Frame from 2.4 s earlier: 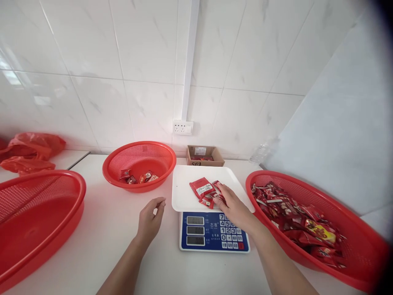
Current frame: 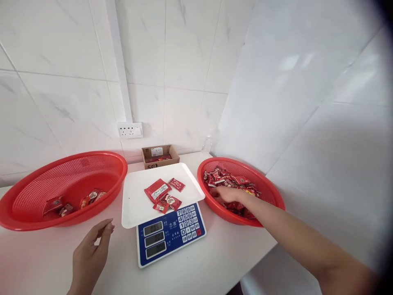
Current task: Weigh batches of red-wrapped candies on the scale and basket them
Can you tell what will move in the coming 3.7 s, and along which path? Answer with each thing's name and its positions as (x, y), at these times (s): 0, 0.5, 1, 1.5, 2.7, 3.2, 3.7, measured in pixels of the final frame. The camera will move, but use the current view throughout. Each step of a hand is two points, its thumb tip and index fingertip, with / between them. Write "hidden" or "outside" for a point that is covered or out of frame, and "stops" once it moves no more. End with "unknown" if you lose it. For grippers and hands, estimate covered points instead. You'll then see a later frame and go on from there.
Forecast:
right hand: (214, 200)/(210, 197) (222, 188)/(218, 183) (222, 189)/(218, 187) (224, 188)/(224, 186) (231, 186)/(227, 183) (231, 197)/(227, 191) (217, 175)/(218, 174)

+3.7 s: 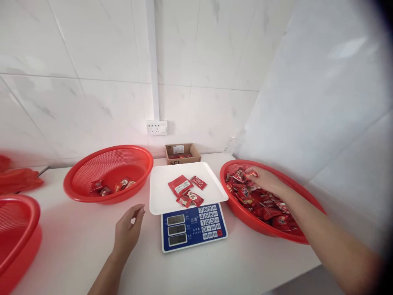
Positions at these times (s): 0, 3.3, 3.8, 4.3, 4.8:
red plastic basket: (109, 174) outside outside stops
red plastic basket: (15, 238) (15, 238) (93, 181) (106, 192) (106, 192)
bunch of small red candies: (192, 197) (192, 197) (192, 197) (192, 197) (198, 190)
left hand: (143, 210)/(143, 207) (23, 254)/(32, 224) (48, 208)/(63, 196) (160, 203)/(157, 184) (207, 202)/(203, 186)

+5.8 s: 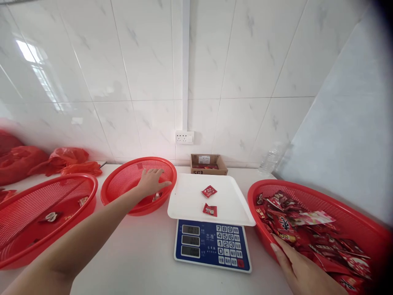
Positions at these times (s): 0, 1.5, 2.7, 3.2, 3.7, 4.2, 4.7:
red candy with cartoon face: hidden hidden hidden hidden hidden (263, 185) (200, 191)
red candy with cartoon face: hidden hidden hidden hidden hidden (266, 200) (216, 194)
left hand: (172, 181)/(166, 173) (161, 214)/(165, 208) (163, 218)/(167, 214) (163, 218)/(167, 215) (164, 217)/(168, 214) (164, 218)/(167, 215) (161, 216)/(165, 216)
right hand: (276, 245)/(271, 235) (300, 237)/(296, 232) (269, 238)/(266, 225) (273, 238)/(265, 215) (273, 226)/(268, 211) (264, 195)/(262, 192) (215, 194)/(215, 183)

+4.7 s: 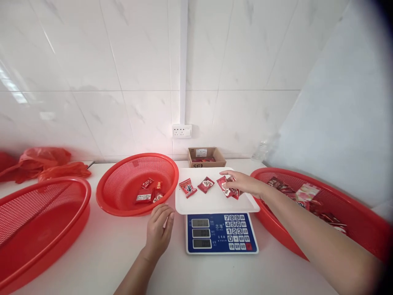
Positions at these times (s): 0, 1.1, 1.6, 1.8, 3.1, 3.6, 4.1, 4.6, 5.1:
red and yellow candy packet: hidden hidden (305, 225) (298, 208) (214, 196) stops
left hand: (171, 214)/(176, 213) (168, 208)/(168, 202) (168, 209)/(168, 203) (168, 208)/(169, 203) (168, 209)/(171, 206) stops
right hand: (222, 186)/(219, 175) (291, 213)/(286, 200) (310, 234)/(296, 220) (299, 205)/(303, 212) (220, 182)/(218, 173) (278, 209)/(278, 214) (269, 211)/(262, 201) (263, 198)/(261, 190) (262, 204)/(259, 201)

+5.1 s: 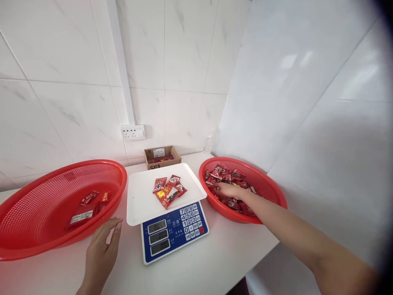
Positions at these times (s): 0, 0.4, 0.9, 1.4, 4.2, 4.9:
red plastic basket: (60, 208) (60, 208) (60, 208) (60, 208) outside hidden
left hand: (120, 227)/(121, 222) (120, 227)/(121, 222) (119, 228)/(122, 223) (116, 228)/(121, 223) outside (79, 224)/(81, 218)

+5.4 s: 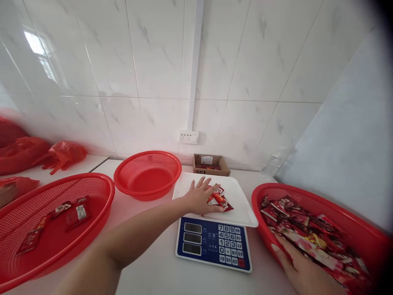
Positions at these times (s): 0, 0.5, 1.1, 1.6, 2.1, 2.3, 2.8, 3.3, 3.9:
red candy with black-and-white print: (209, 193) (211, 193) (172, 185) (140, 179) stops
red candy with cartoon face: hidden (215, 194) (181, 187) (153, 181) stops
red candy with cartoon face: (219, 191) (220, 193) (188, 186) (162, 180) stops
red and yellow candy packet: (216, 201) (216, 196) (181, 191) (150, 186) stops
left hand: (225, 213)/(220, 187) (224, 198)/(219, 192) (168, 172)/(162, 166) (176, 216)/(180, 211) (173, 214)/(176, 210) (175, 216)/(177, 212) (173, 214)/(176, 211) (172, 214)/(175, 210) (170, 213)/(174, 210)
right hand: (277, 245)/(273, 233) (277, 244)/(274, 233) (281, 244)/(274, 229) (308, 258)/(300, 236) (325, 267)/(323, 233) (330, 270)/(323, 237) (326, 279)/(312, 243) (341, 256)/(323, 226) (296, 203)/(303, 190)

